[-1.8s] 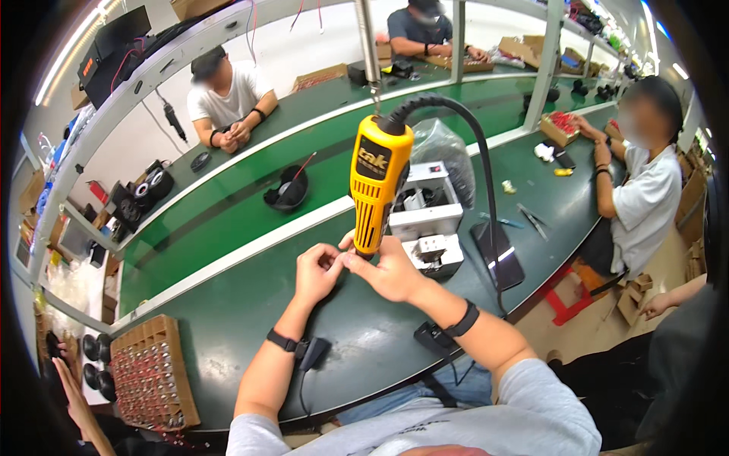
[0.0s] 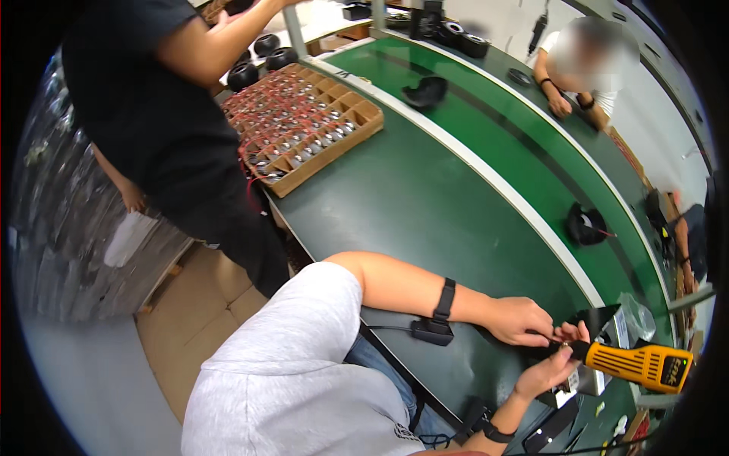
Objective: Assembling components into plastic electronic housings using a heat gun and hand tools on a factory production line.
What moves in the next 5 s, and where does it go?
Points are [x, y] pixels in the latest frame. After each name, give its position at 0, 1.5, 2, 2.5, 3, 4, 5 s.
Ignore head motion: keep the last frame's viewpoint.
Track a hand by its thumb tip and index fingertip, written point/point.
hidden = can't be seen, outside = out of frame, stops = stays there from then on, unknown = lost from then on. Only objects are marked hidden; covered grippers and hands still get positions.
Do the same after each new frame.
yellow electric screwdriver: [632, 365] [628, 356] [628, 357] [629, 356] [628, 358] [632, 364] [625, 349]
left hand: [541, 347]/[545, 338] [540, 341]/[539, 337] [537, 339]/[536, 335] [539, 341]/[537, 336] [539, 340]/[540, 335] [540, 340]/[542, 335] [533, 334]/[537, 333]
right hand: [570, 346]/[582, 323] [569, 345]/[580, 321] [567, 344]/[578, 321] [568, 342]/[575, 320] [568, 339]/[575, 318] [564, 335]/[565, 318] [550, 330]/[555, 318]

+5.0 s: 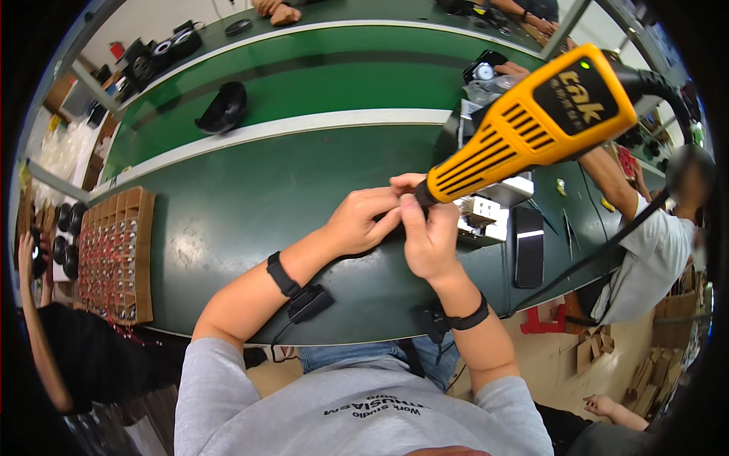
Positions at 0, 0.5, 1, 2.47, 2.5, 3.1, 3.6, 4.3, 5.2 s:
yellow electric screwdriver: [524, 128] [534, 129] [472, 106] [457, 104] [454, 103] [450, 99] [460, 99] [420, 94] [350, 76]
left hand: [402, 211]/[408, 206] [399, 209]/[400, 204] [396, 211]/[398, 202] [393, 216]/[399, 202] [392, 216]/[398, 202] [392, 216]/[397, 203] [394, 215]/[399, 202] [391, 215]/[389, 207] [370, 202]/[366, 196]
right hand: [401, 199]/[398, 183] [400, 201]/[397, 184] [394, 202]/[389, 193] [391, 201]/[389, 190] [391, 201]/[388, 190] [390, 201]/[387, 190] [390, 201]/[387, 190] [388, 202]/[387, 185] [371, 192]/[383, 184]

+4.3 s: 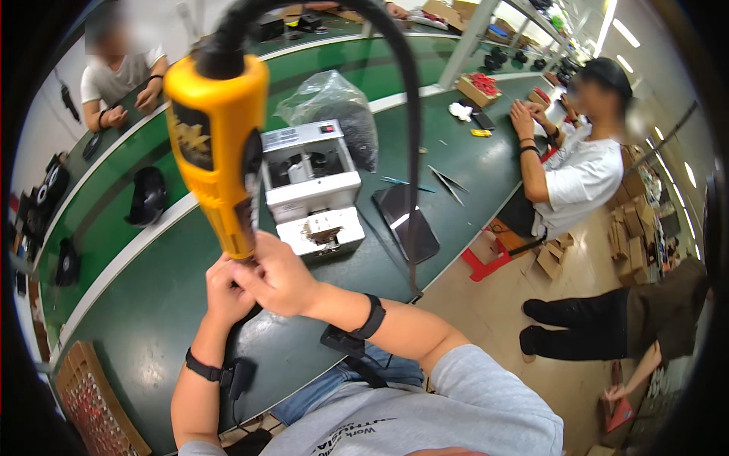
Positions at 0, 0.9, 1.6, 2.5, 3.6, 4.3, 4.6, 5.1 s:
yellow electric screwdriver: [221, 154] [157, 178] [169, 157] [188, 162] [189, 160] [198, 161] [232, 162] [300, 129]
left hand: [258, 271]/[252, 265] [234, 270]/[232, 266] [216, 246]/[223, 232] [232, 259]/[233, 256] [231, 261]/[235, 260] [237, 266]/[238, 262] [241, 267]/[242, 263] [248, 261]/[249, 237]
right hand: [233, 270]/[228, 254] [216, 270]/[225, 255] [216, 261]/[233, 257] [224, 264]/[233, 263] [227, 267]/[236, 268] [234, 271]/[238, 268] [236, 271]/[232, 257] [247, 266]/[252, 259]

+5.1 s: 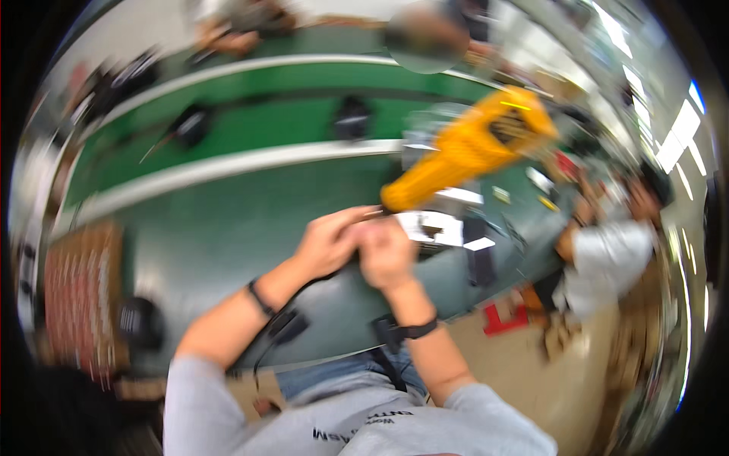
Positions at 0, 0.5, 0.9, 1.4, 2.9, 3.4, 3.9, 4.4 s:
yellow electric screwdriver: [467, 148] [476, 155] [470, 157] [459, 160] [488, 205] [484, 184] stops
black plastic housing with wired speaker: [191, 125] [191, 125] [191, 125] [213, 115] [368, 289] [350, 281] stops
left hand: [361, 227]/[372, 207] [361, 217]/[352, 213] [268, 166]/[255, 159] [232, 124]/[186, 116] [361, 300]/[346, 236] [362, 304]/[343, 244] [367, 312]/[351, 249] [368, 312]/[352, 248]
right hand: [364, 229]/[365, 226] [391, 215]/[377, 205] [384, 221]/[371, 209] [370, 231]/[361, 223] [434, 256]/[435, 232] [390, 274]/[392, 263] [380, 296]/[387, 270] [378, 297]/[385, 269]

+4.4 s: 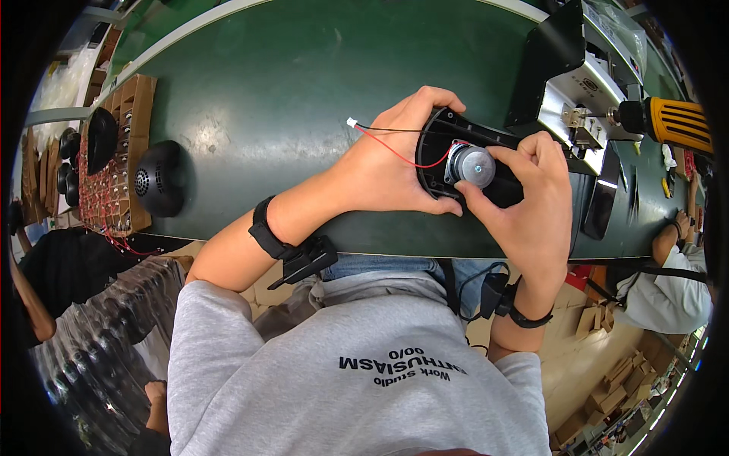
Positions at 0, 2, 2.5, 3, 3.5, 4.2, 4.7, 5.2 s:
black plastic housing with wired speaker: [470, 161] [505, 179] [504, 180] [512, 179] [511, 178] [506, 177] [503, 175] [502, 169]
left hand: [454, 205]/[459, 108] [480, 230]/[518, 135] [479, 230]/[516, 134] [482, 222]/[521, 135] [459, 205]/[498, 141] [459, 196]/[495, 147] [456, 193]/[486, 153] [454, 193]/[479, 162]
right hand: [475, 189]/[496, 154] [496, 183]/[524, 177] [498, 184]/[525, 178] [500, 184]/[527, 181] [476, 173]/[505, 169] stops

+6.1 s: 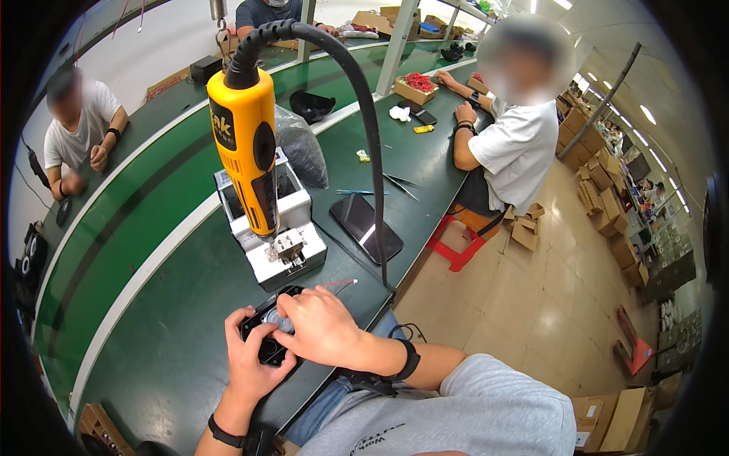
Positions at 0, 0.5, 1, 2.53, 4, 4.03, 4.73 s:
yellow electric screwdriver: [246, 148] [246, 148] [246, 148] [246, 148] [335, 194] [335, 190] [315, 186]
black plastic housing with wired speaker: [275, 325] [274, 325] [274, 325] [276, 324] [290, 318] stops

